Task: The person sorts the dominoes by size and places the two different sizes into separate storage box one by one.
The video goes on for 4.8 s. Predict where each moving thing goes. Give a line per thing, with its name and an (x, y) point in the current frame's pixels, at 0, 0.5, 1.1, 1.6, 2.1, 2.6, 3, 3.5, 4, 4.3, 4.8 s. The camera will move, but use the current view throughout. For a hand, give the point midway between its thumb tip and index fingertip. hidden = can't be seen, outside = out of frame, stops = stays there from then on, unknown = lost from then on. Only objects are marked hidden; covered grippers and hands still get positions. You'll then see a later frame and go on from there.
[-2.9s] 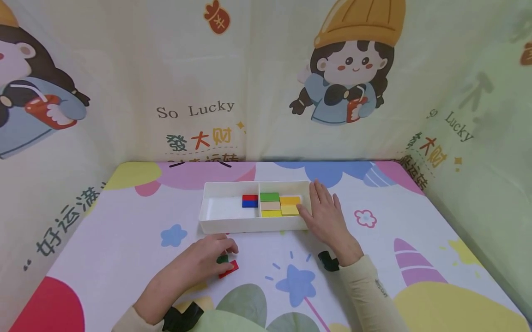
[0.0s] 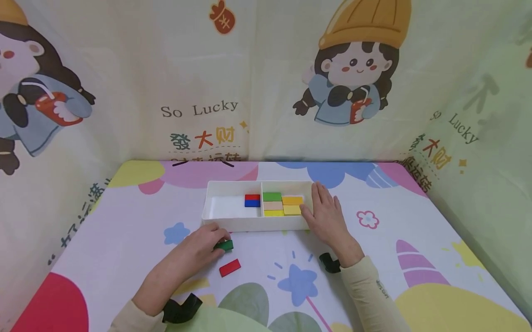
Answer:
dark green domino: (224, 245) (229, 233) (232, 213) (237, 205) (242, 206) (251, 209) stops
left hand: (225, 251) (228, 239) (233, 219) (236, 210) (243, 210) (250, 213) (253, 211) (253, 210) (254, 206) (251, 209) (248, 215)

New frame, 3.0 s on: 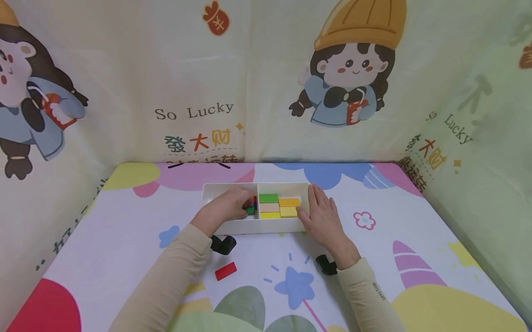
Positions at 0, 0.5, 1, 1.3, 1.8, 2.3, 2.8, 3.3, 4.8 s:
left hand: (249, 214) (249, 213) (250, 209) (247, 212) (243, 218) (237, 231) (232, 252) (233, 274) (229, 274)

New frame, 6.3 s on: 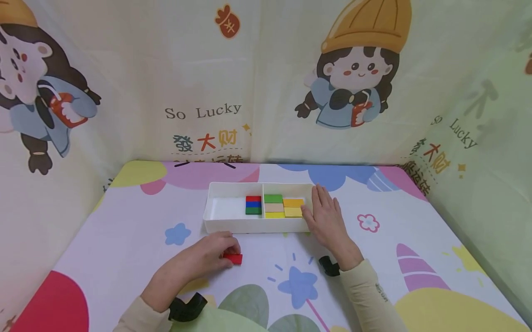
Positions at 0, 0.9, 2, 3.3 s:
red domino: (233, 258) (238, 224) (247, 215) (254, 217)
left hand: (234, 265) (239, 231) (246, 219) (253, 220)

